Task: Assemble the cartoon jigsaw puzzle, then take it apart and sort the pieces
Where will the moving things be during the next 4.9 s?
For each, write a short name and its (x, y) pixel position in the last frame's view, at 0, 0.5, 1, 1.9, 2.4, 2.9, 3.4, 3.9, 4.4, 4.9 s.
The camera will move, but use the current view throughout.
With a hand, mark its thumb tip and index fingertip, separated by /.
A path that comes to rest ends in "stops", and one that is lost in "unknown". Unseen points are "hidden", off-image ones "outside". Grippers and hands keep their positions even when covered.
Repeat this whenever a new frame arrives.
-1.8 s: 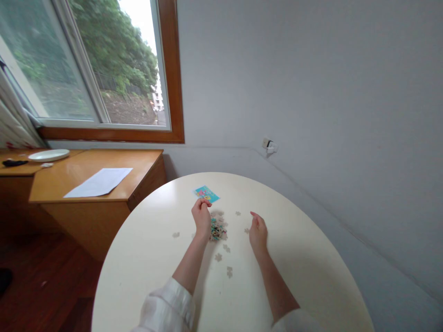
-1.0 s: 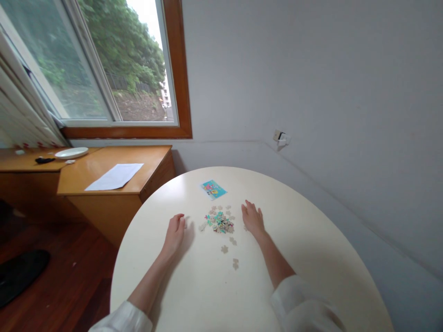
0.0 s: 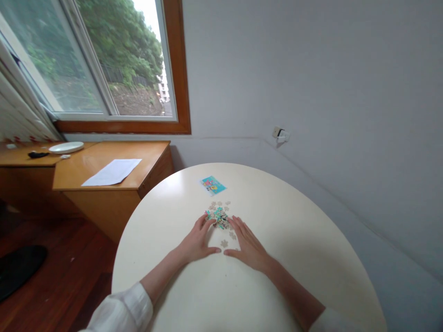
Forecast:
pile of jigsaw pieces: (219, 217) (221, 212) (223, 219) (231, 219) (225, 218) stops
left hand: (220, 252)/(216, 220) (218, 215)/(219, 202) (227, 223)/(228, 209) (229, 208)/(229, 202) (213, 269)/(213, 233) (215, 275)/(217, 243) (214, 274)/(217, 243) (223, 223)/(220, 210) (215, 224)/(222, 218) (214, 225)/(222, 219)
right hand: (225, 252)/(228, 219) (220, 223)/(225, 202) (220, 238)/(220, 211) (243, 206)/(240, 203) (243, 259)/(246, 233) unknown

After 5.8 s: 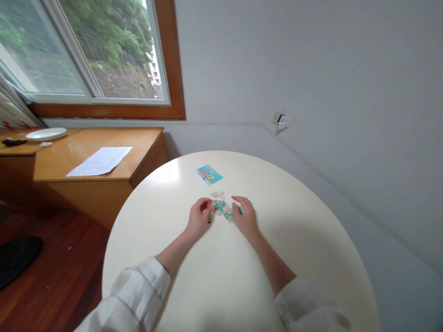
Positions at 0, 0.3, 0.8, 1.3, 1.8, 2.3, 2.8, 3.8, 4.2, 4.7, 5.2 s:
left hand: (213, 205)/(212, 202) (213, 202)/(211, 199) (215, 207)/(214, 201) (212, 204)/(218, 202) (208, 198)/(218, 200) (211, 200)/(221, 204) (206, 198)/(213, 197) (208, 206)/(211, 206) stops
right hand: (234, 203)/(230, 198) (223, 210)/(221, 208) (213, 218)/(210, 216) (218, 213)/(216, 209) (216, 215)/(212, 211) (225, 207)/(221, 200) (223, 208)/(225, 197) (231, 205)/(222, 200) (233, 207)/(228, 195) (231, 208)/(227, 196) (229, 206)/(225, 198)

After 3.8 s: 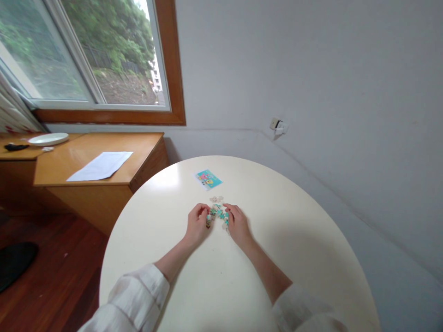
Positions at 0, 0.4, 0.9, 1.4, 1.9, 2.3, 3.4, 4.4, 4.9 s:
right hand: (230, 211)/(221, 206) (232, 212)/(227, 201) (231, 213)/(226, 201) (229, 211)/(225, 203) (230, 210)/(224, 205) (232, 212)/(226, 206) (240, 230)/(235, 223) (238, 227)/(237, 226) (241, 222)/(244, 223)

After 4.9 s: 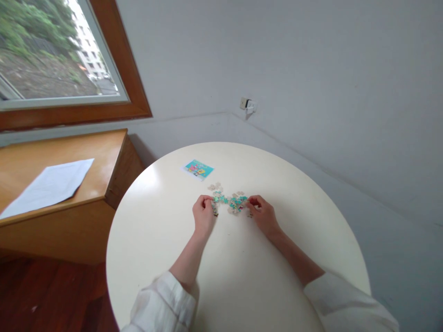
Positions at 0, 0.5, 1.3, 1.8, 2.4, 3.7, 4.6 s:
right hand: (247, 202)/(247, 202) (247, 200)/(249, 200) (250, 199)/(249, 195) (249, 201)/(248, 198) (247, 205)/(240, 203) (225, 216)/(217, 204) (228, 212)/(223, 203)

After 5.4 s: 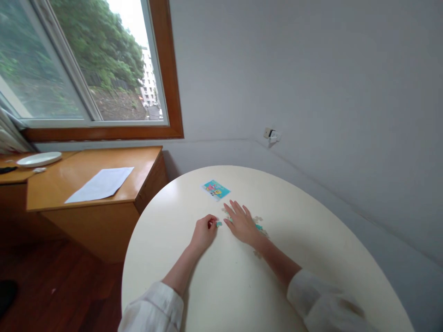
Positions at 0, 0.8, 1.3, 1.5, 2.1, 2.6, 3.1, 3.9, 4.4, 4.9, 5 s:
pile of jigsaw pieces: (255, 226) (265, 232) (268, 233) (267, 229) (263, 233) (256, 220) (257, 216) (257, 214) (258, 214) (261, 218) (261, 218)
left hand: (215, 222)/(219, 222) (216, 225)/(220, 224) (213, 223)/(218, 223) (213, 224)/(218, 223) (214, 225)/(218, 224) (214, 225)/(218, 224) (214, 224)/(218, 224) (210, 214)/(211, 214) (201, 208)/(212, 209) stops
right hand: (227, 220)/(225, 206) (228, 229)/(225, 217) (238, 231)/(239, 217) (244, 232)/(245, 218) (259, 250)/(261, 227) (246, 227)/(246, 211) (250, 218)/(251, 207) (252, 218)/(251, 215) (251, 218)/(248, 221) (217, 223)/(207, 215) (219, 223)/(208, 214)

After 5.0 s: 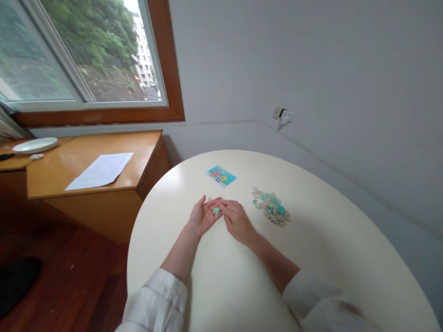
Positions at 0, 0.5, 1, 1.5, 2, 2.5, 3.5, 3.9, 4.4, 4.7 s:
turquoise jigsaw piece: (216, 211) (218, 212) (221, 211) (218, 218) stops
turquoise jigsaw piece: hidden hidden hidden hidden hidden (257, 200) (222, 215) stops
left hand: (207, 196)/(221, 198) (208, 194)/(221, 196) (204, 193)/(211, 195) (199, 194)/(203, 197) stops
right hand: (225, 212)/(214, 202) (220, 213)/(215, 208) (222, 210)/(221, 213) (219, 215)/(220, 219) (234, 202)/(232, 202) (254, 202)/(257, 200) (220, 211)/(220, 210) (221, 210)/(221, 205) (271, 207)/(275, 207) (269, 205)/(273, 204)

